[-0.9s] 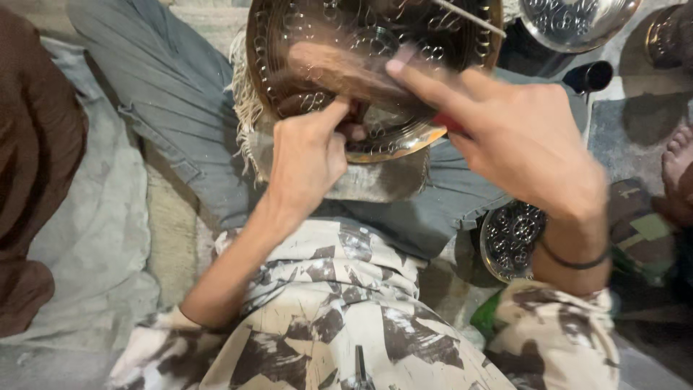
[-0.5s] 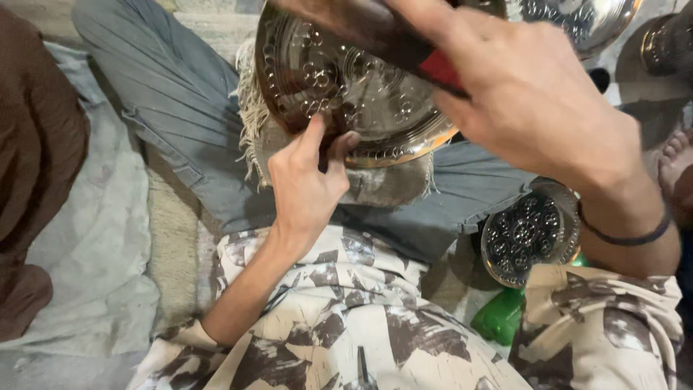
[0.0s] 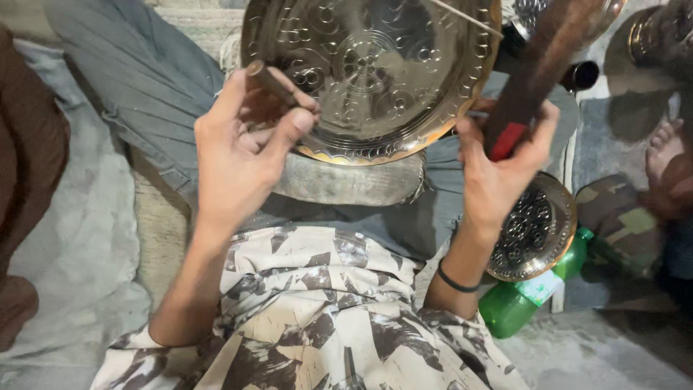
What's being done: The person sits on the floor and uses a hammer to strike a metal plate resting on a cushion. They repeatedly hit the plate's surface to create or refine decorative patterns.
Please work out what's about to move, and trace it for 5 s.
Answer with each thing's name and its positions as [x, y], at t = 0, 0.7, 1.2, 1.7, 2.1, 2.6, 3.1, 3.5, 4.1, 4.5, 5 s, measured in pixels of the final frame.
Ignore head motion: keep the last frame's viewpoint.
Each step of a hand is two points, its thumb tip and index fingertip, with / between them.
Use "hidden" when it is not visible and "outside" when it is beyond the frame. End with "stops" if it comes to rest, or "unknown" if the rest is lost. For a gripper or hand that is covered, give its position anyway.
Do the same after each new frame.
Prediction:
wooden hammer stick with red tape: [538, 70] [560, 87] [517, 86] [508, 121] [470, 120] [524, 108] [432, 105] [384, 88] [380, 61] [439, 109] [519, 118]
small metal punch: [279, 87] [391, 120] [395, 128] [405, 146] [402, 134] [400, 137] [391, 124] [363, 119] [353, 115] [383, 120] [398, 144]
left hand: [308, 112]/[296, 79] [375, 134]/[390, 111] [377, 141]/[402, 116] [360, 153]/[406, 136] [360, 144]/[398, 123] [363, 149]/[400, 129] [362, 144]/[389, 123] [337, 135]/[359, 100] [333, 139]/[350, 108] [360, 135]/[385, 113] [350, 150]/[397, 133]
right hand: [460, 120]/[519, 101] [499, 129]/[549, 94] [465, 133]/[542, 63] [460, 160]/[543, 115] [444, 168]/[492, 129] [469, 156]/[544, 126] [444, 147]/[472, 93] [450, 114]/[418, 60] [451, 121]/[425, 50] [451, 159]/[471, 101] [445, 170]/[503, 128]

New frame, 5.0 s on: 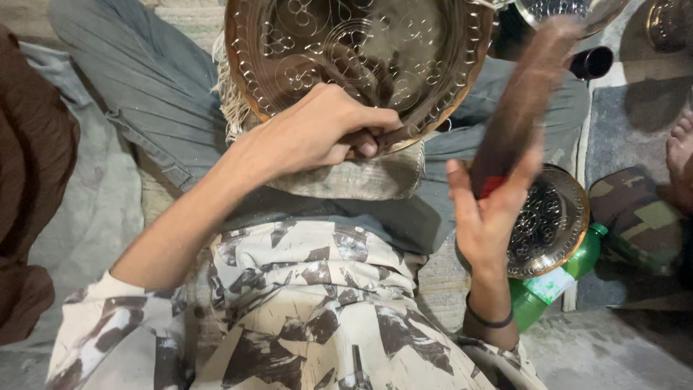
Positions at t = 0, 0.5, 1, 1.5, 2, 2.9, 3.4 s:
wooden hammer stick with red tape: [523, 106] [502, 119] [428, 127] [391, 64] [297, 5] [507, 93] [421, 117]
small metal punch: [396, 136] [391, 126] [387, 129] [359, 108] [313, 130] [366, 114] [372, 116]
left hand: [348, 144]/[395, 125] [349, 137]/[391, 116] [345, 142]/[390, 117] [330, 128]/[355, 102] [327, 128]/[322, 102] [356, 130]/[377, 101] [344, 129]/[374, 109]
right hand: [446, 164]/[505, 117] [452, 177]/[519, 134] [433, 165]/[471, 118] [443, 134]/[423, 67] [402, 80]/[324, 15] [449, 151]/[526, 112] [445, 149]/[476, 104]

